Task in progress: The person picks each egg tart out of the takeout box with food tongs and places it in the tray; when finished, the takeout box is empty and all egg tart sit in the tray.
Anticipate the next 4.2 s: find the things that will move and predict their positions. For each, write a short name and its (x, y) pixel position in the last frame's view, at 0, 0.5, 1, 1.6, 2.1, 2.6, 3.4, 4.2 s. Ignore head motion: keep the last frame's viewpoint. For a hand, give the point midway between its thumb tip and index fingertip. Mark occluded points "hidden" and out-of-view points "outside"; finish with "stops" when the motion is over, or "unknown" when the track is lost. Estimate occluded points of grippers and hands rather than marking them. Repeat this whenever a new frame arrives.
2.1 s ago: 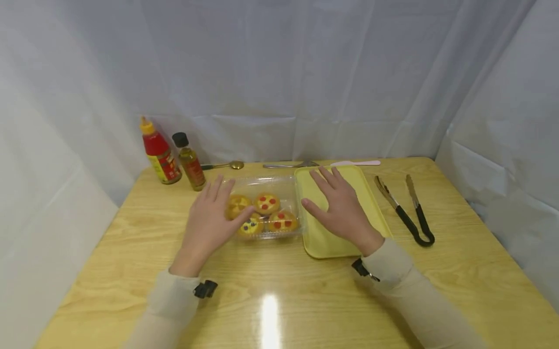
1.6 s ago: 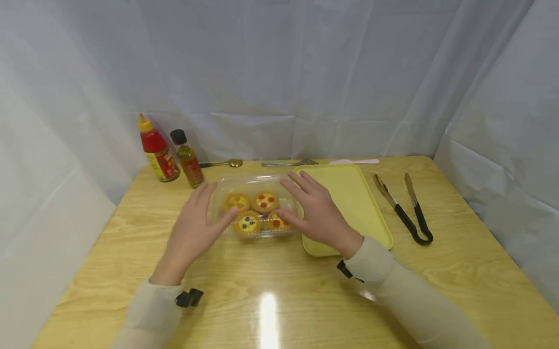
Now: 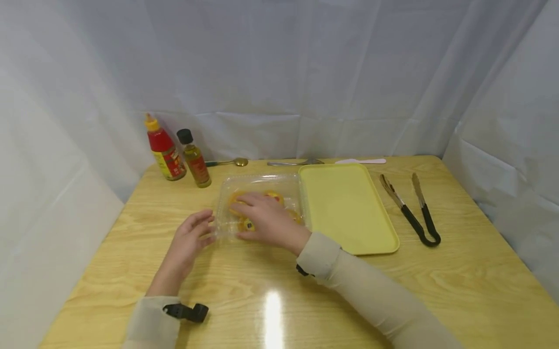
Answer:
clear plastic takeout box with hinged lid: (263, 205) (262, 205) (262, 205) (262, 205) (260, 203) (260, 198) (258, 192) (261, 185)
left hand: (205, 214) (208, 219) (210, 222) stops
right hand: (228, 220) (227, 223) (226, 223) (225, 221) (225, 216) (235, 193) (276, 151) (292, 130)

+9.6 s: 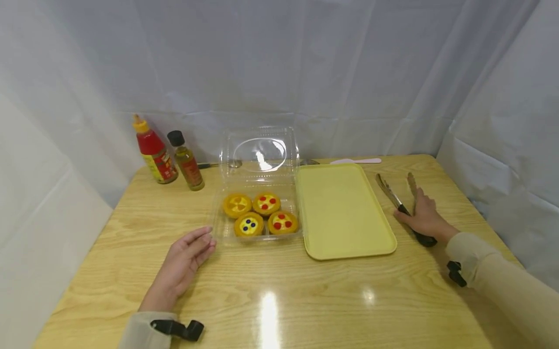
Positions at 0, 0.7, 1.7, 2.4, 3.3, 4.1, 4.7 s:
metal food tongs with black handle: (410, 208) (411, 208) (396, 194) (364, 194) (310, 200) (277, 205) (269, 206)
right hand: (394, 197) (395, 203) (384, 182) (352, 187) (304, 195) (269, 203) (260, 206)

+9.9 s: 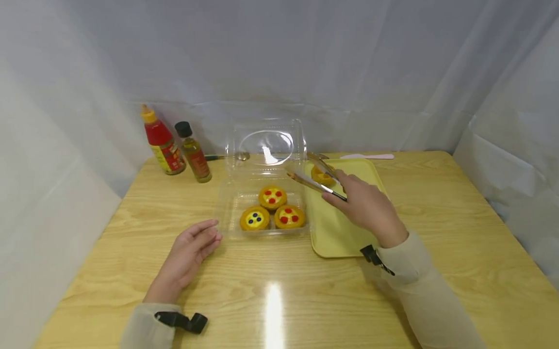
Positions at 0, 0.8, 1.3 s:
metal food tongs with black handle: (331, 186) (309, 202) (306, 201)
right hand: (318, 184) (297, 202) (293, 202)

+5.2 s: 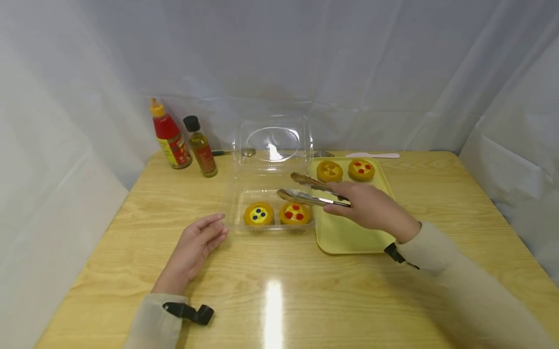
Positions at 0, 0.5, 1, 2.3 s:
metal food tongs with black handle: (333, 196) (307, 204) (299, 206) (318, 193)
egg tart with blueberry topping: (259, 215) (259, 215) (259, 215) (278, 183)
right hand: (316, 196) (293, 207) (285, 210) (302, 194)

